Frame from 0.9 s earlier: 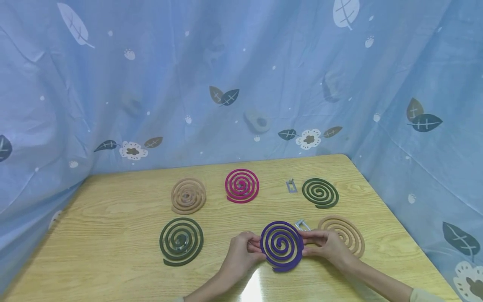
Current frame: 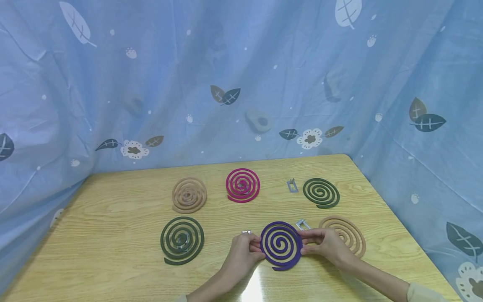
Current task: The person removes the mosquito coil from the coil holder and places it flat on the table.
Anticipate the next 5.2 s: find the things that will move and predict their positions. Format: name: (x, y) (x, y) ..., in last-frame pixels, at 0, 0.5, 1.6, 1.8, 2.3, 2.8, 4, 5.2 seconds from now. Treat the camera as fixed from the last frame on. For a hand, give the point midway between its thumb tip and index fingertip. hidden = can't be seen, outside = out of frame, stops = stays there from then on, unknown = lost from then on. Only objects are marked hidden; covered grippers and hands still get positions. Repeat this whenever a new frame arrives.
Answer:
left hand: (266, 253) (265, 253) (266, 257) (266, 257) (265, 260) (266, 257) (270, 244) (249, 196)
right hand: (301, 245) (302, 244) (301, 247) (301, 247) (302, 247) (302, 246) (304, 239) (275, 200)

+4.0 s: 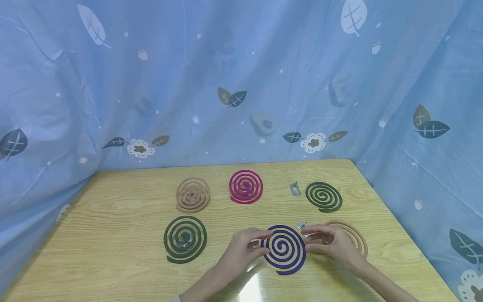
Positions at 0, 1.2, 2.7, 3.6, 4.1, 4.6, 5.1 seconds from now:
left hand: (273, 244) (253, 196) (236, 183) (233, 184) stops
right hand: (306, 241) (278, 202) (268, 187) (266, 188) stops

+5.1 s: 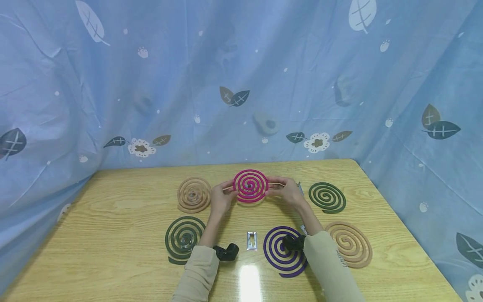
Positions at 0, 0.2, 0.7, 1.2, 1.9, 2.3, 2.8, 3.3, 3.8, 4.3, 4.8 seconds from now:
magenta mosquito coil: (251, 185) (252, 187) (253, 191) (255, 193) (258, 197) (261, 199) (263, 200) (267, 200) (270, 201) (274, 202) (276, 202)
left hand: (237, 187) (238, 188) (240, 191) (241, 193) (245, 198) (248, 199) (250, 200) (254, 200) (258, 201) (262, 202) (263, 202)
right hand: (267, 187) (268, 188) (271, 191) (271, 193) (275, 198) (278, 198) (281, 199) (285, 200) (289, 201) (292, 202) (294, 203)

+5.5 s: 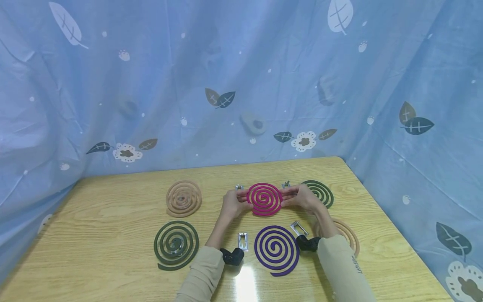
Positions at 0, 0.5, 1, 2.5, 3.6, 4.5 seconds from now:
left hand: (252, 200) (252, 200) (253, 200) (253, 200) (252, 201) (239, 205)

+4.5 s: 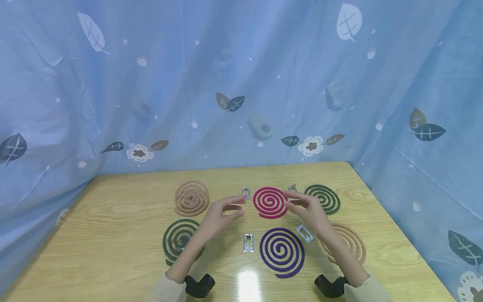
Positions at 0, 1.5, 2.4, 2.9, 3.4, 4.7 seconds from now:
left hand: (246, 206) (160, 246) (165, 244) stops
right hand: (285, 200) (211, 247) (204, 241) (204, 239) (201, 243) (201, 243)

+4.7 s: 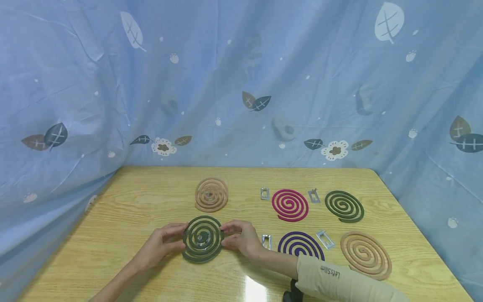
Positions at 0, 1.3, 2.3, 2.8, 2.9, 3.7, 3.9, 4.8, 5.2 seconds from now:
dark green mosquito coil: (203, 238) (203, 238) (211, 247) (214, 251) (215, 252) (225, 256) (227, 256) (233, 254) (233, 253)
left hand: (188, 238) (187, 238) (193, 247) (197, 251) (198, 252) (209, 252) (211, 253) (217, 255) (217, 254)
right hand: (221, 239) (222, 238) (231, 246) (235, 250) (236, 251) (246, 256) (248, 257) (254, 256) (254, 253)

